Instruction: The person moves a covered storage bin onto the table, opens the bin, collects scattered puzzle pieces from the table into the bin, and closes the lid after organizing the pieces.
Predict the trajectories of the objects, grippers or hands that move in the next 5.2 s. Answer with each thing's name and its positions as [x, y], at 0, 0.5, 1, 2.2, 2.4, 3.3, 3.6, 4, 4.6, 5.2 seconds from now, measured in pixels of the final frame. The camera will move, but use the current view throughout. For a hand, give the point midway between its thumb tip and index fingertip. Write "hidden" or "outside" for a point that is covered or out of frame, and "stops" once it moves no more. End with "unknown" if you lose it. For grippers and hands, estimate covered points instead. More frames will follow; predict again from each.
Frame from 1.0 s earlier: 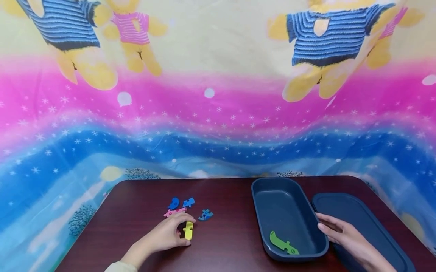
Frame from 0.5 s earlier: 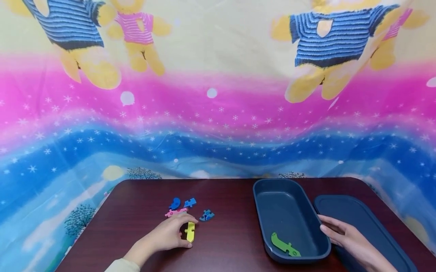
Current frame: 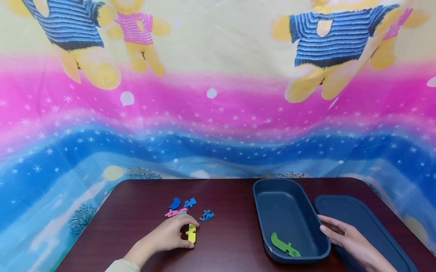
yellow puzzle piece: [192, 233] [197, 235] [208, 236] [231, 232] [234, 231] [256, 225] [263, 223] [269, 220] stops
left hand: [199, 237] [205, 239] [214, 239] [238, 234] [241, 234] [264, 228] [271, 226] [277, 223] stops

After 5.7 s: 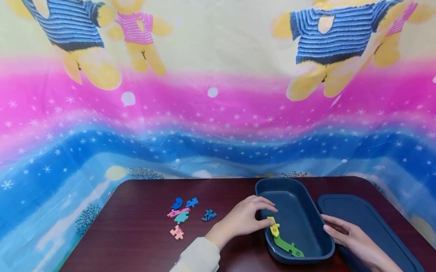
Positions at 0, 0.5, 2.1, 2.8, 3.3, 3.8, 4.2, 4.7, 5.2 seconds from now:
left hand: [279, 218] [275, 215] [232, 215] [220, 215] [215, 213] [215, 213] stops

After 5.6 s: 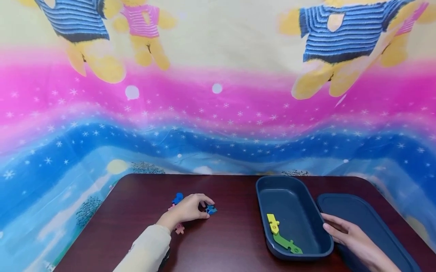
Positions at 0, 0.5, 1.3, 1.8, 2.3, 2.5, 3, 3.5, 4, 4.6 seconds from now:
dark teal puzzle piece: [211, 210] [210, 210] [212, 208] [216, 206] [225, 205] [229, 205] [240, 201] [257, 199] [267, 202] [269, 202]
left hand: [213, 211] [214, 210] [215, 208] [220, 207] [228, 207] [232, 206] [243, 203] [260, 202] [270, 204] [273, 203]

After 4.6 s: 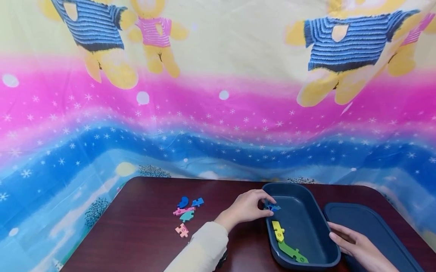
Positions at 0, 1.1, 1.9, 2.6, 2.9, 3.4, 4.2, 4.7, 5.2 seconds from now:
dark teal puzzle piece: [273, 208] [282, 214] stops
left hand: [278, 210] [279, 209] [274, 213] [259, 215] [252, 219] [240, 225] [218, 221] [204, 222] [194, 225]

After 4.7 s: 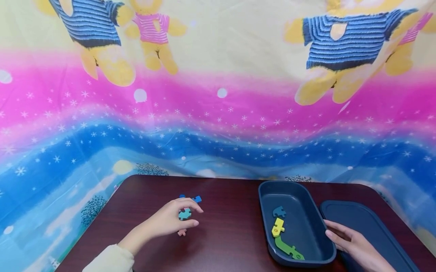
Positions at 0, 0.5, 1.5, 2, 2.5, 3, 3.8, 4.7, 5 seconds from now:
peach puzzle piece: [182, 232] [182, 232] [181, 228] [180, 231] [182, 230] [187, 228] [195, 229] [222, 224] [231, 224]
left hand: [202, 220] [192, 223] [187, 229] [185, 232] [186, 231] [190, 230] [199, 232] [225, 225] [234, 225]

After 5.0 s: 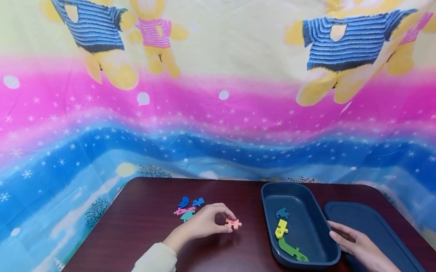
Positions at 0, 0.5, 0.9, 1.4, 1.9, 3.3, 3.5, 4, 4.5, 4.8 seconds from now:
peach puzzle piece: [234, 224] [246, 224] [252, 226] [264, 227] [275, 231] [304, 233] [304, 232] [306, 231] [298, 241] [298, 241]
left hand: [237, 226] [249, 228] [256, 229] [268, 231] [279, 234] [307, 236] [307, 235] stops

